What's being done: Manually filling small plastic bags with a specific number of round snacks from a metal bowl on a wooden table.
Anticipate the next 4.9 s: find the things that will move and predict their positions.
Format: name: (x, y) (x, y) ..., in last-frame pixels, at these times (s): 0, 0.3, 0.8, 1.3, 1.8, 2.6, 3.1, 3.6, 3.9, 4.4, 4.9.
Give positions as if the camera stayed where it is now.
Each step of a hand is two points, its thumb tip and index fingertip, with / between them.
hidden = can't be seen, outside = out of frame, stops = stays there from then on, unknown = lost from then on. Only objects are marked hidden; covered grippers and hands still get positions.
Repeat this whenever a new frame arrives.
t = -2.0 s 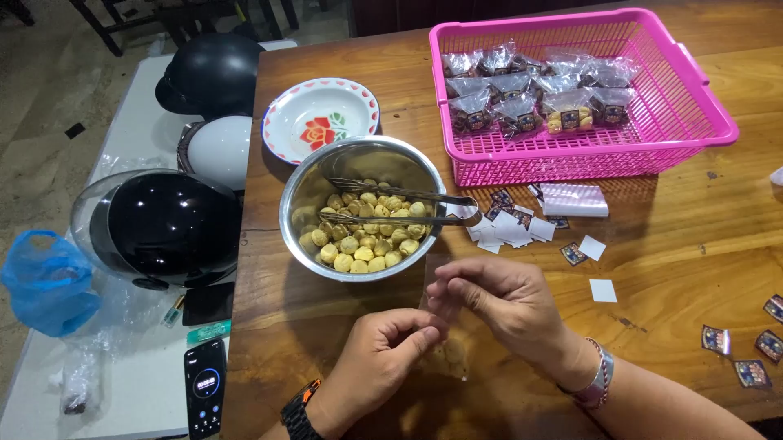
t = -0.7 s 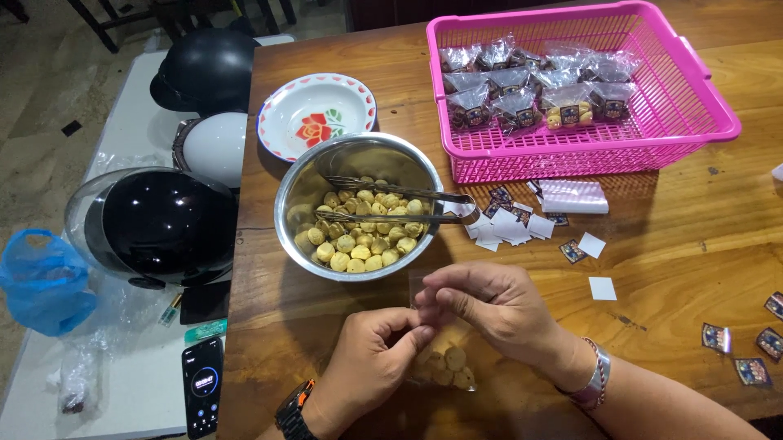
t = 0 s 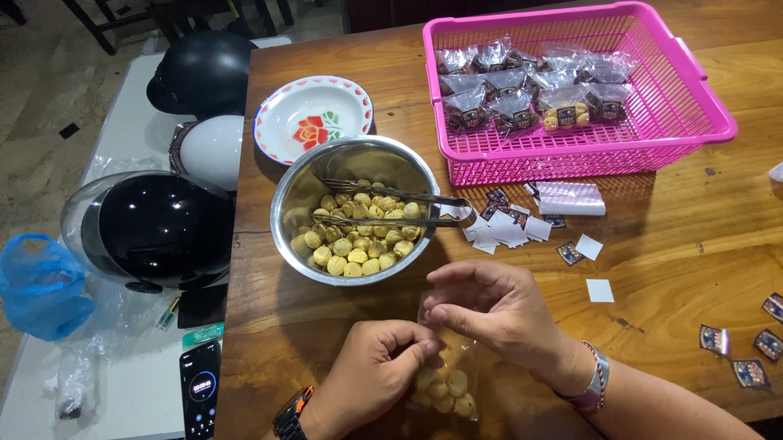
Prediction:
clear plastic bag of round snacks: (445, 367) (448, 368) (444, 363) (441, 357) (436, 353) (432, 353) (438, 352) (438, 359) (436, 359) (442, 367) (450, 368)
left hand: (437, 342)/(437, 364) (437, 350)/(444, 363) (434, 349)/(444, 340) (423, 327)/(431, 332) (416, 317)/(426, 318) (414, 314)/(422, 313) (438, 343)/(439, 339) (425, 325)/(427, 335) (406, 313)/(411, 319) (400, 309)/(404, 312) (394, 306)/(401, 315)
right hand: (435, 318)/(430, 281) (437, 306)/(438, 292) (440, 305)/(438, 293) (441, 299)/(433, 265) (439, 296)/(431, 270) (447, 286)/(431, 268) (445, 286)/(431, 269) (437, 297)/(422, 275) (424, 321)/(412, 277) (424, 352)/(406, 292) (429, 315)/(411, 291)

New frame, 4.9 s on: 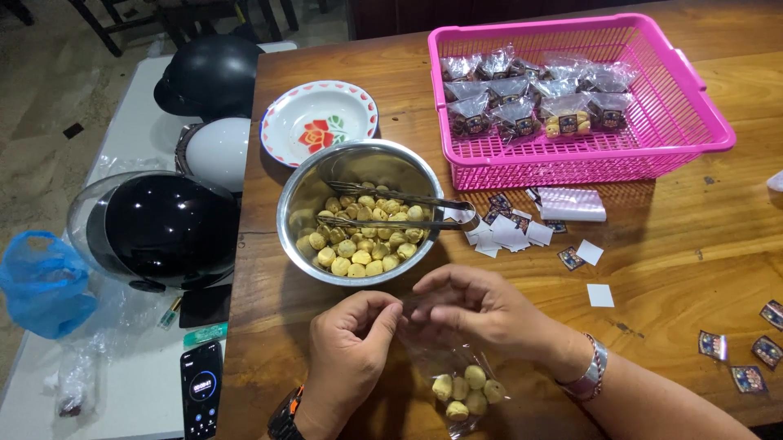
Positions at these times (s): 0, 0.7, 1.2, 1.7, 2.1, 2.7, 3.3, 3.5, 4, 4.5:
clear plastic bag of round snacks: (453, 369) (452, 362) (448, 359) (441, 358) stops
left hand: (399, 307)/(405, 316) (392, 295)/(401, 307) (395, 300)/(402, 295) (391, 297)/(397, 290) stops
right hand: (433, 316)/(415, 293) (425, 316)/(416, 299) (423, 324)/(408, 318) (438, 326)/(413, 301) (436, 318)/(420, 312) (448, 323)/(425, 308) (427, 319)/(427, 303) (437, 317)/(424, 305) (442, 314)/(425, 305) (437, 318)/(410, 309)

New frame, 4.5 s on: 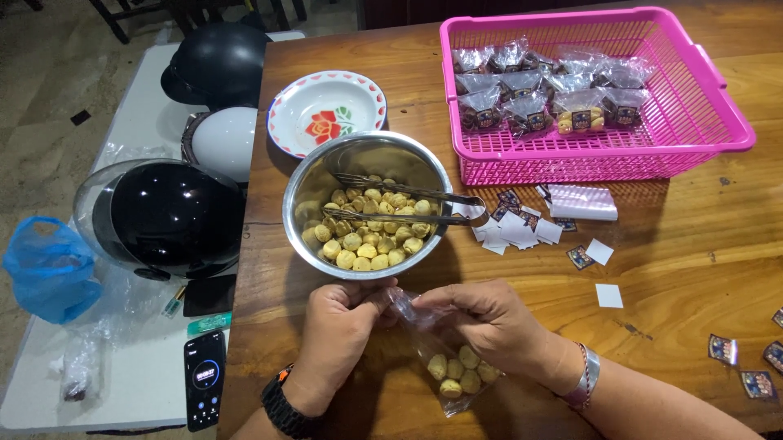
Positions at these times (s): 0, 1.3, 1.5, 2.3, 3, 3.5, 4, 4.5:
right hand: (443, 315)/(416, 305) (448, 310)/(417, 306) (432, 318)/(413, 296) (430, 318)/(424, 291) (444, 322)/(424, 295) (435, 318)/(426, 296) (440, 308)/(422, 302) (433, 328)/(423, 310)

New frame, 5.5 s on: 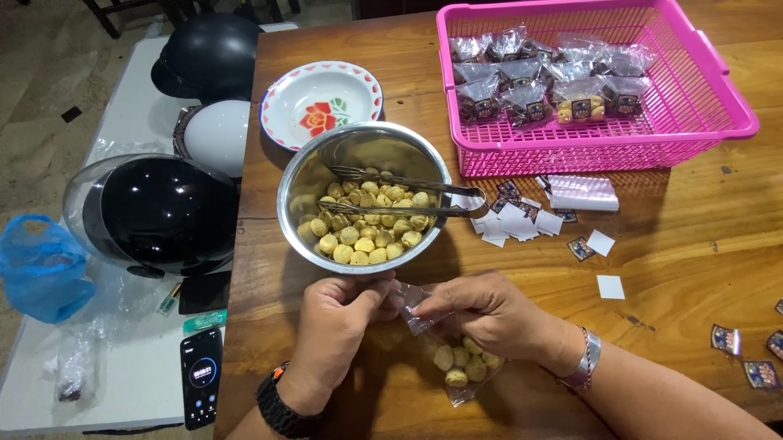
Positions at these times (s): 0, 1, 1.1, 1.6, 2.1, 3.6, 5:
left hand: (390, 280)/(398, 287) (389, 285)/(398, 280) (388, 284)/(397, 280) (386, 286)/(397, 282) (407, 297)/(406, 287) (399, 295)/(400, 286) (399, 292)/(404, 276)
right hand: (444, 318)/(415, 314) (452, 325)/(415, 326) (443, 325)/(414, 329) (457, 330)/(414, 330) (453, 328)/(416, 332) (462, 338)/(414, 338) (457, 336)/(414, 339)

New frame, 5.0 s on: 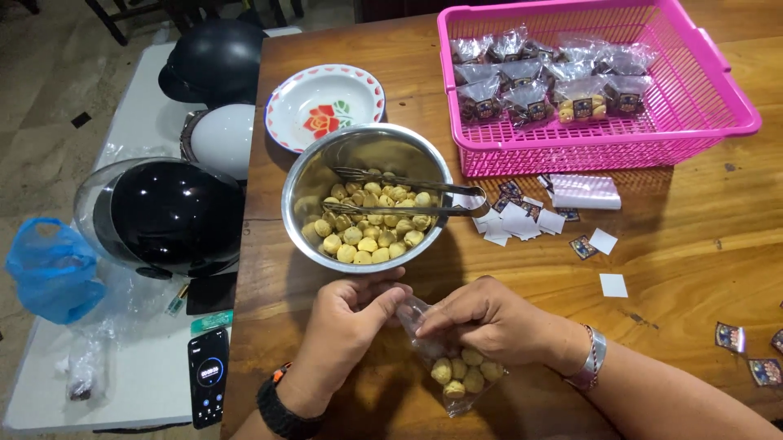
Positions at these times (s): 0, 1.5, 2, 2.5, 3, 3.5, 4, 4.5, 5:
clear plastic bag of round snacks: (451, 354) (444, 340) (433, 352) (426, 351) (425, 344) (427, 336) (427, 337) (425, 340) (424, 347)
left hand: (403, 291)/(407, 276) (452, 358)/(448, 304) (428, 330)/(433, 307) (414, 317)/(422, 291) (411, 314)/(420, 284) (415, 317)/(417, 278) (416, 320)/(420, 281) (407, 326)/(417, 269) (406, 334)/(424, 276)
right hand: (460, 334)/(417, 338) (445, 323)/(435, 335) (438, 335)/(423, 347) (444, 352)/(411, 332) (444, 362)/(410, 333) (453, 323)/(425, 304) (441, 320)/(418, 310) (442, 330)/(417, 308) (432, 338)/(417, 324)

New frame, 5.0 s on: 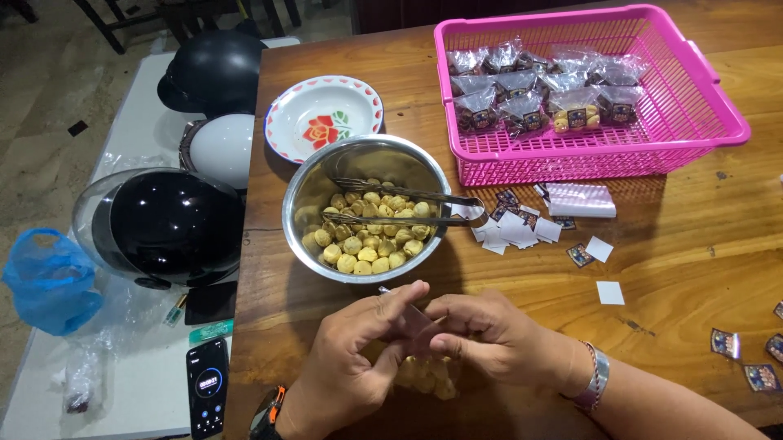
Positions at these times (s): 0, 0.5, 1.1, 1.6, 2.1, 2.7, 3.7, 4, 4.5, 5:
clear plastic bag of round snacks: (423, 356) (425, 347) (427, 352) (441, 350) (439, 345) (430, 335) (423, 330) (429, 332) (433, 338) (432, 343)
left hand: (405, 342)/(423, 285) (420, 325)/(380, 256) (423, 329)/(420, 326) (422, 326)/(428, 326) (418, 326)/(430, 325) (410, 315)/(423, 310) (399, 315)/(413, 310) (420, 329)/(413, 290) (420, 325)/(420, 325) (422, 327)/(424, 330)
right hand: (431, 346)/(416, 332) (442, 325)/(419, 308) (435, 337)/(416, 311) (447, 312)/(440, 324) (457, 313)/(450, 319) (441, 328)/(449, 301) (438, 324)/(438, 315) (440, 324)/(441, 321) (437, 330)/(442, 329) (443, 357)/(433, 303)

